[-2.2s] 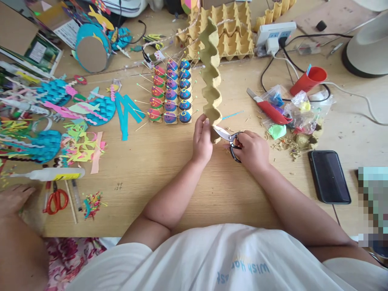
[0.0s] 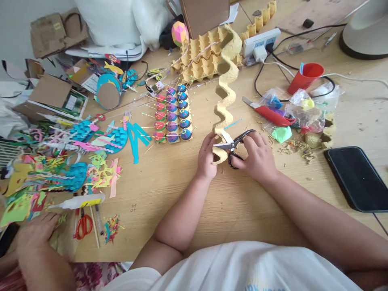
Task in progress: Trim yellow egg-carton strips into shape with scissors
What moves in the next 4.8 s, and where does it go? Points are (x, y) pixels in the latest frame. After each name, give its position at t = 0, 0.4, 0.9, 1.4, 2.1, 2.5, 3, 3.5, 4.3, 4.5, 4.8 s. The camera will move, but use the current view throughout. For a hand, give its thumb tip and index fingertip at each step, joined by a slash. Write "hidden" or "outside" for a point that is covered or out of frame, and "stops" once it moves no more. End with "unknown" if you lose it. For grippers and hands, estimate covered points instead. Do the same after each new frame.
long yellow egg-carton strip: (226, 99) (219, 97) (215, 98) (214, 97) (216, 97) (220, 95) (215, 97) (215, 97) (226, 98) (224, 96) (223, 97)
right hand: (229, 153)/(235, 144) (231, 151)/(236, 147) (231, 150)/(237, 149) (236, 146)/(239, 148) (228, 153)/(235, 146) (231, 151)/(237, 151) (232, 148)/(241, 151) (232, 147)/(242, 153) (229, 147)/(238, 145) stops

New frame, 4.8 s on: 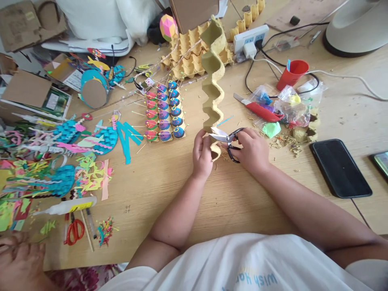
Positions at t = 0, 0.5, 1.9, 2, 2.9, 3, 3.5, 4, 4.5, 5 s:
long yellow egg-carton strip: (213, 94) (214, 94) (211, 95) (211, 95) (212, 99) (211, 100) (221, 94) (231, 103) (241, 102) (236, 95)
black-handled scissors: (228, 139) (229, 139) (228, 139) (228, 139) (229, 139) (231, 138) (249, 126) (247, 126) (247, 127) (246, 131)
left hand: (208, 135)/(209, 129) (209, 134)/(209, 130) (209, 135)/(209, 131) (209, 135)/(209, 131) (208, 134)/(209, 131) (208, 134)/(209, 131) (217, 136)/(220, 135) (223, 142)/(218, 128) (210, 135)/(214, 136) (215, 139)/(215, 144)
right hand: (221, 143)/(232, 142) (222, 142)/(235, 146) (220, 143)/(233, 145) (220, 143)/(234, 145) (224, 141)/(236, 148) (224, 139)/(238, 147) (233, 137)/(231, 135) (231, 140)/(229, 134) (226, 140)/(231, 135) (223, 145)/(231, 138)

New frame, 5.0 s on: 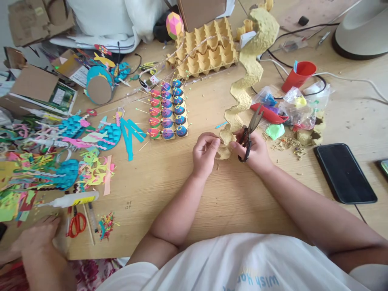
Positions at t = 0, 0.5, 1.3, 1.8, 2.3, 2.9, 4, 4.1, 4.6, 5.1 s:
long yellow egg-carton strip: (241, 95) (240, 98) (237, 98) (236, 100) (210, 94) (211, 101) (233, 103) (234, 102) (232, 111) (226, 119)
black-handled scissors: (249, 132) (251, 129) (250, 132) (251, 129) (229, 136) (227, 140) (253, 128) (253, 129) (250, 129) (247, 133)
left hand: (218, 138)/(218, 144) (216, 136)/(218, 138) (221, 141)/(224, 142) (225, 142)/(225, 143) (211, 138)/(214, 138) (208, 138)/(212, 140) (218, 141)/(221, 144) (220, 143)/(224, 145) (222, 140)/(219, 134) (225, 141)/(224, 133)
right hand: (226, 145)/(234, 138) (229, 141)/(235, 134) (227, 143)/(234, 134) (232, 136)/(235, 132) (229, 145)/(231, 137) (227, 145)/(233, 143) (236, 136)/(234, 132) (233, 140)/(234, 134) (230, 145)/(231, 141) (230, 149)/(230, 143)

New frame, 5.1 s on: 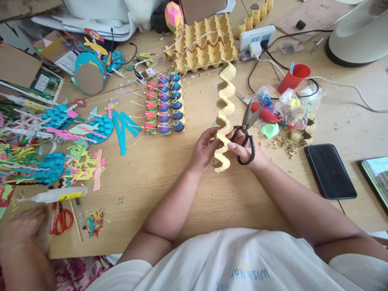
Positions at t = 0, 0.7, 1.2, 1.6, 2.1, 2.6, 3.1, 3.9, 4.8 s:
long yellow egg-carton strip: (225, 116) (211, 130) (206, 139) (204, 139) (201, 139) (203, 139) (205, 137) (204, 138) (211, 136)
black-handled scissors: (245, 130) (238, 134) (225, 138) (224, 138) (224, 138) (226, 138) (229, 137) stops
left hand: (222, 137)/(221, 130) (205, 128)/(210, 135) (196, 123)/(204, 137) (190, 125)/(201, 139) (191, 127)/(198, 136) (188, 125)/(198, 137) (195, 126)/(202, 135) (194, 126)/(199, 137) (204, 130)/(212, 135)
right hand: (227, 145)/(227, 139) (223, 140)/(230, 134) (221, 146)/(228, 142) (218, 146)/(228, 139) (223, 142)/(231, 143) (225, 140)/(234, 147) (226, 142)/(230, 139) (224, 138)/(234, 140) (224, 141)/(230, 138)

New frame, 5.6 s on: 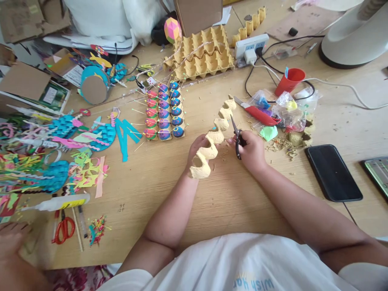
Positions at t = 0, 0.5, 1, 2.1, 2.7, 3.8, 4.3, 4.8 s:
long yellow egg-carton strip: (215, 137) (213, 126) (207, 122) (200, 113) (203, 113) (207, 122) stops
black-handled scissors: (237, 136) (231, 140) (227, 141) (220, 145) (222, 142) (225, 139) (226, 139) (233, 135)
left hand: (208, 136)/(211, 142) (216, 140)/(208, 140) (214, 135)/(209, 131) (208, 133)/(207, 129) (207, 131)/(208, 132) stops
right hand: (225, 138)/(238, 146) (229, 145)/(237, 148) (230, 148)/(232, 150) (216, 155)/(224, 148) (222, 145)/(229, 146) (226, 145)/(232, 146) (227, 144)/(232, 147) (227, 139)/(235, 145)

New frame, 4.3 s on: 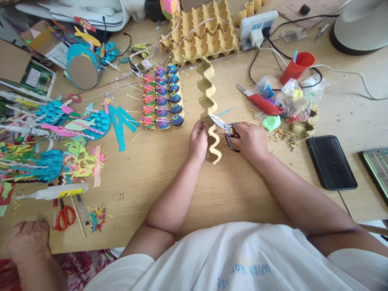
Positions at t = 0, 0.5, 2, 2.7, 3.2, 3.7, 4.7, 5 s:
long yellow egg-carton strip: (209, 110) (207, 110) hidden hidden (196, 141) (195, 97) (194, 139) (195, 137)
black-handled scissors: (227, 129) (235, 125) (232, 127) (253, 123) (236, 126) (240, 124) (230, 129) (228, 130)
right hand: (229, 134)/(234, 137) (229, 128)/(237, 135) (226, 131)/(233, 131) (236, 125)/(241, 122) (230, 131)/(230, 115) (230, 128)/(236, 125) (226, 135)/(233, 136) (225, 135)/(232, 136)

